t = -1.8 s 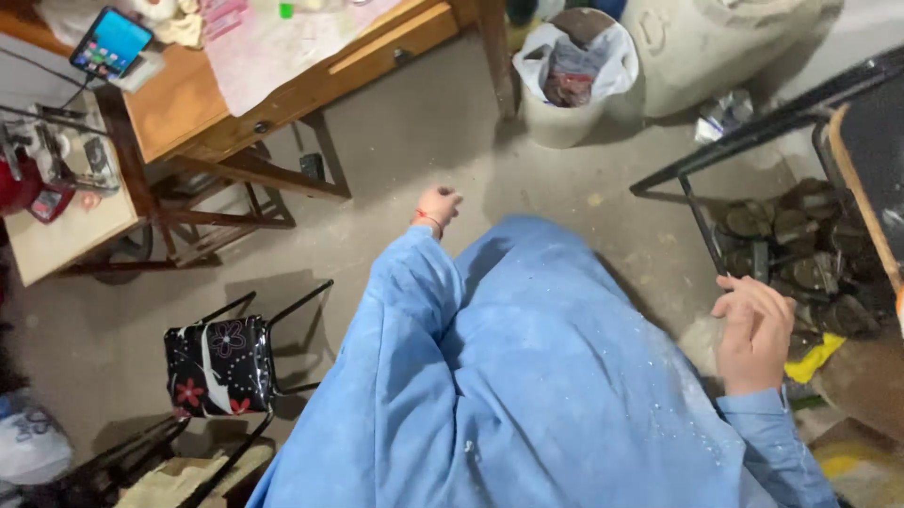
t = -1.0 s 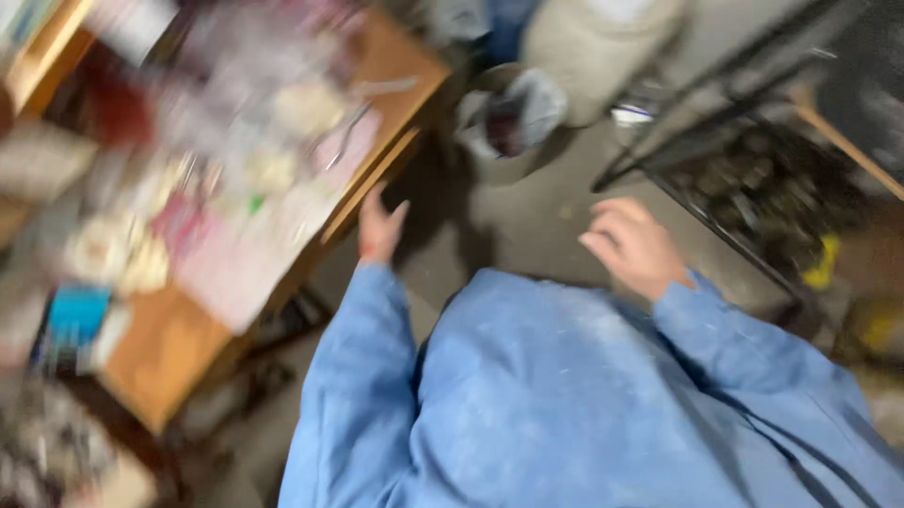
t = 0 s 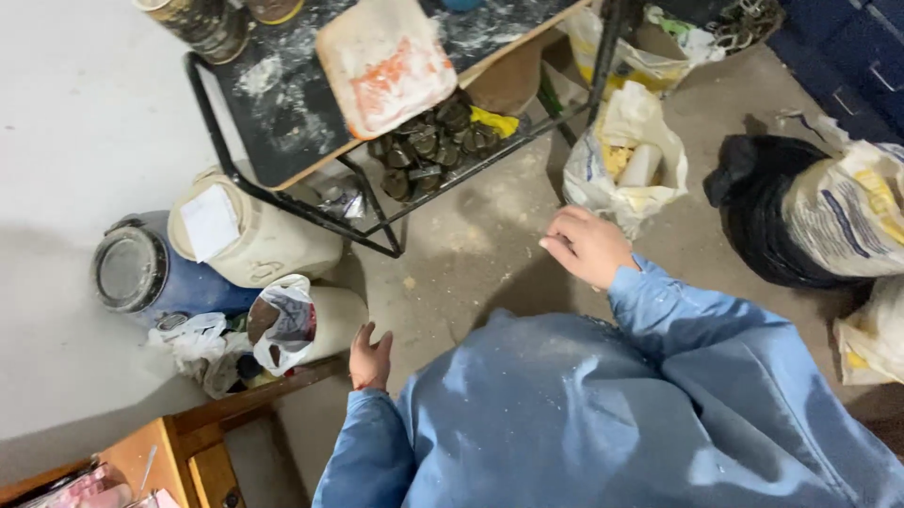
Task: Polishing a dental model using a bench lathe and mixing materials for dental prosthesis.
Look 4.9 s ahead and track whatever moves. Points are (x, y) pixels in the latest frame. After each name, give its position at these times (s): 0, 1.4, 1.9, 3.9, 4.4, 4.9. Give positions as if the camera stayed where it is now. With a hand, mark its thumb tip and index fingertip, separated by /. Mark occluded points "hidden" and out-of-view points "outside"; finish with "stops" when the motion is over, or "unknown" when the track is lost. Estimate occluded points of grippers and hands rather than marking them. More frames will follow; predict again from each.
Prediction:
green plastic spatula: (548, 96) hidden hidden (618, 54) outside outside
left hand: (392, 331)/(372, 321) (583, 57)/(584, 36) outside outside (682, 61)/(677, 30) (480, 294)/(467, 290)
right hand: (546, 242)/(554, 238) (731, 43)/(732, 49) (623, 38)/(613, 39) (613, 75)/(611, 82) outside outside

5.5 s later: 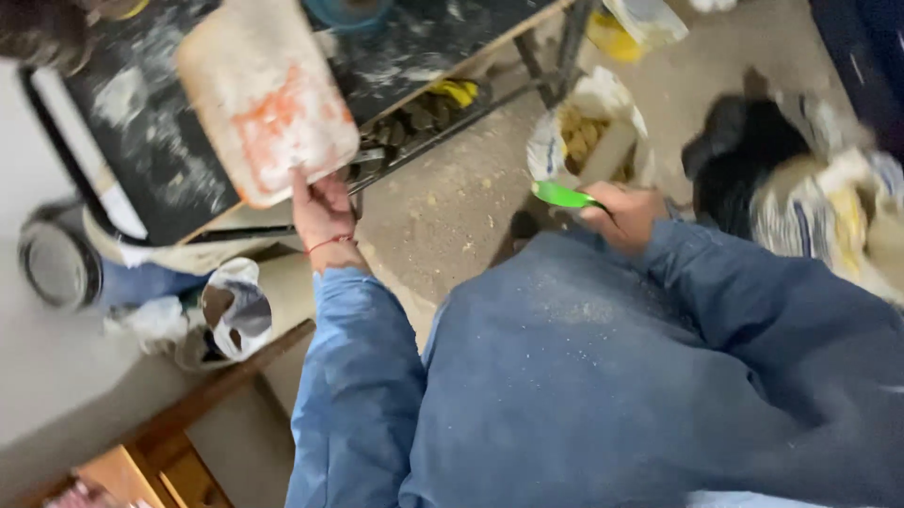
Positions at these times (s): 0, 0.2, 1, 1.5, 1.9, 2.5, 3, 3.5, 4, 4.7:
orange plastic tray coated with white plaster: (267, 99) (266, 95) (513, 201) (558, 182) (551, 172) (554, 167) (552, 166) (546, 160) (544, 162) (559, 170)
green plastic spatula: (568, 196) (561, 223) (567, 241) (598, 203) (582, 187) (592, 178) (601, 164) (592, 195) (615, 169) (601, 156)
left hand: (292, 166)/(315, 170) (298, 165)/(307, 169) (480, 242)/(464, 228) (541, 212)/(526, 192) (526, 204)/(518, 185) (533, 198)/(524, 187) (534, 187)/(513, 169) (518, 192)/(508, 164) (515, 190)/(505, 163) (542, 196)/(524, 172)
right hand: (579, 211)/(574, 197) (577, 233)/(586, 236) (580, 272)/(584, 256) (604, 208)/(601, 207) (585, 203)/(589, 206) (596, 182)/(596, 196) (611, 183)/(612, 184) (605, 210)/(612, 213) (621, 187)/(624, 189) (603, 173)/(604, 173)

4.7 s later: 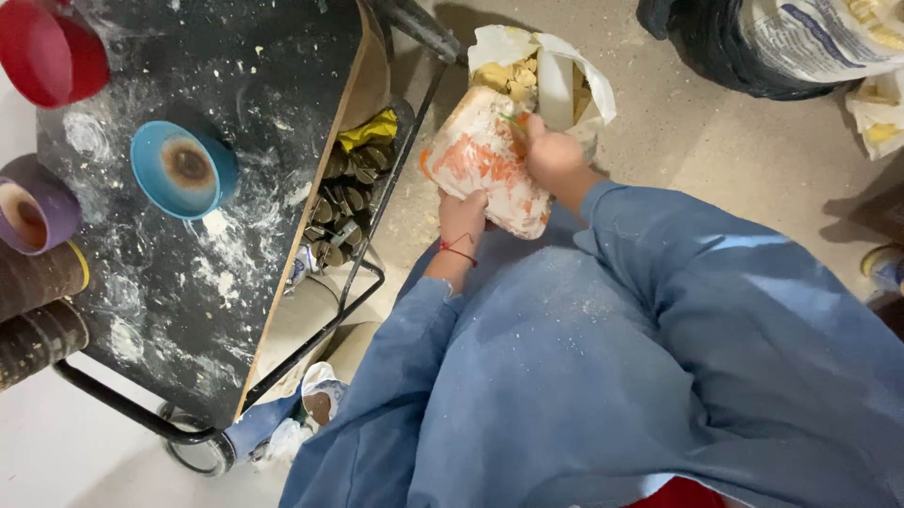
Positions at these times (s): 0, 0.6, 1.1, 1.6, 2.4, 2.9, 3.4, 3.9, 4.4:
orange plastic tray coated with white plaster: (489, 161) (485, 161) (495, 171) (492, 165) (498, 168) (494, 171) (486, 166) (466, 155) (466, 157)
green plastic spatula: (520, 120) (519, 115) (526, 125) (523, 145) (500, 128) (507, 121) (537, 129) (547, 144) (552, 136)
left hand: (484, 202)/(459, 183) (465, 189)/(436, 177) (475, 198)/(461, 177) (476, 196)/(438, 178) (472, 202)/(436, 182) (468, 206)/(437, 181) (456, 205)/(429, 178) (444, 197)/(413, 179) (441, 197)/(409, 181)
right hand: (533, 134)/(534, 133) (527, 128)/(538, 123) (542, 146)/(549, 136) (535, 174)/(535, 155) (504, 145)/(510, 134) (509, 131)/(516, 128) (551, 150)/(565, 140) (561, 153)/(566, 155) (563, 144)/(585, 146)

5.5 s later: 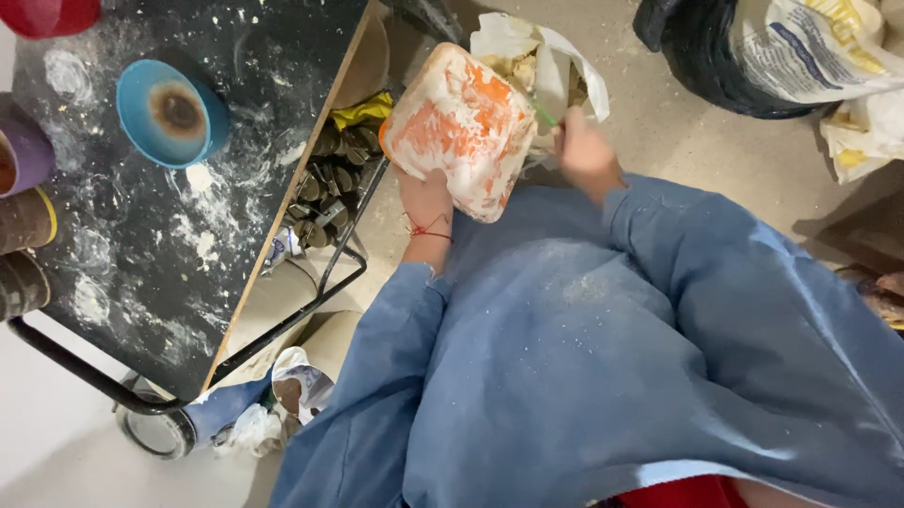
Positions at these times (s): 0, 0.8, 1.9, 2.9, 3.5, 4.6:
orange plastic tray coated with white plaster: (459, 131) (460, 145) (464, 151) (230, 288) (161, 285) (161, 285)
green plastic spatula: (542, 113) (566, 136) hidden (449, 164) (202, 199) (202, 199)
left hand: (437, 173)/(397, 154) (430, 184)/(404, 162) (427, 196)/(415, 187) (278, 355)/(266, 354) (295, 327)/(318, 315) (555, 181)/(465, 103)
right hand: (555, 130)/(563, 132) (565, 148)/(578, 143) (579, 125)/(582, 121) (491, 187)/(478, 169) (296, 226)/(284, 213) (767, 72)/outside

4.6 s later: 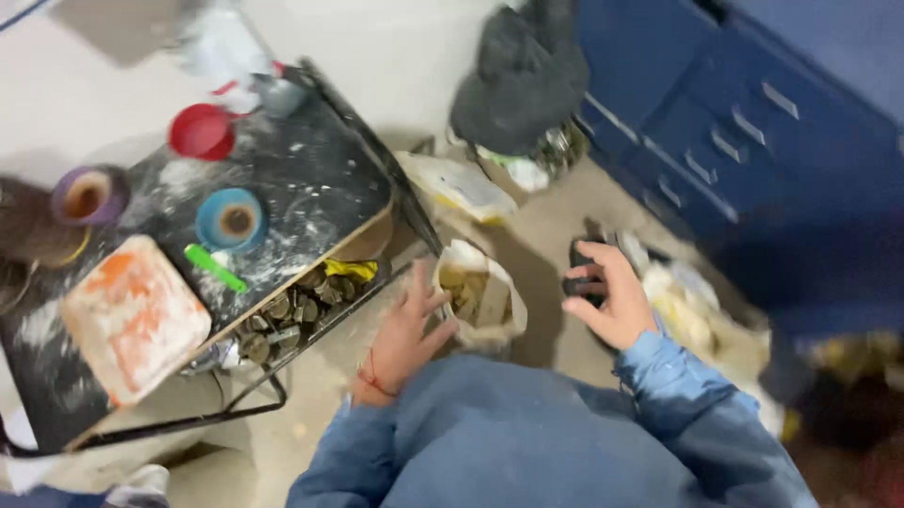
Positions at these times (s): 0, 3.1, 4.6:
right hand: (567, 301)/(585, 245) outside (306, 430)/(285, 406)

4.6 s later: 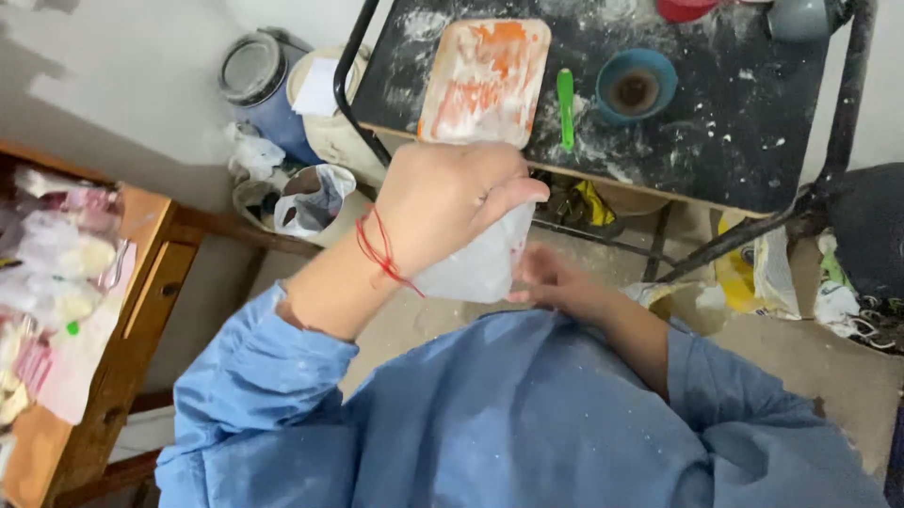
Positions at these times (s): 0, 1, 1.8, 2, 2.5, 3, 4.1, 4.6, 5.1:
clear plastic bag of white powder with red print: (477, 254) (553, 88) (536, 83) (532, 77) (544, 84) (549, 100) outside outside outside
left hand: (542, 186)/(508, 184) (490, 32)/(472, 26) (475, 27)/(449, 27) (467, 31)/(455, 27) (477, 35)/(470, 31) (497, 8)/(494, 13) outside outside outside
right hand: (520, 291)/(519, 257) (595, 130)/(607, 134) (592, 128)/(597, 129) (586, 124)/(590, 124) (597, 129)/(602, 131) (580, 167)/(591, 166) outside outside outside

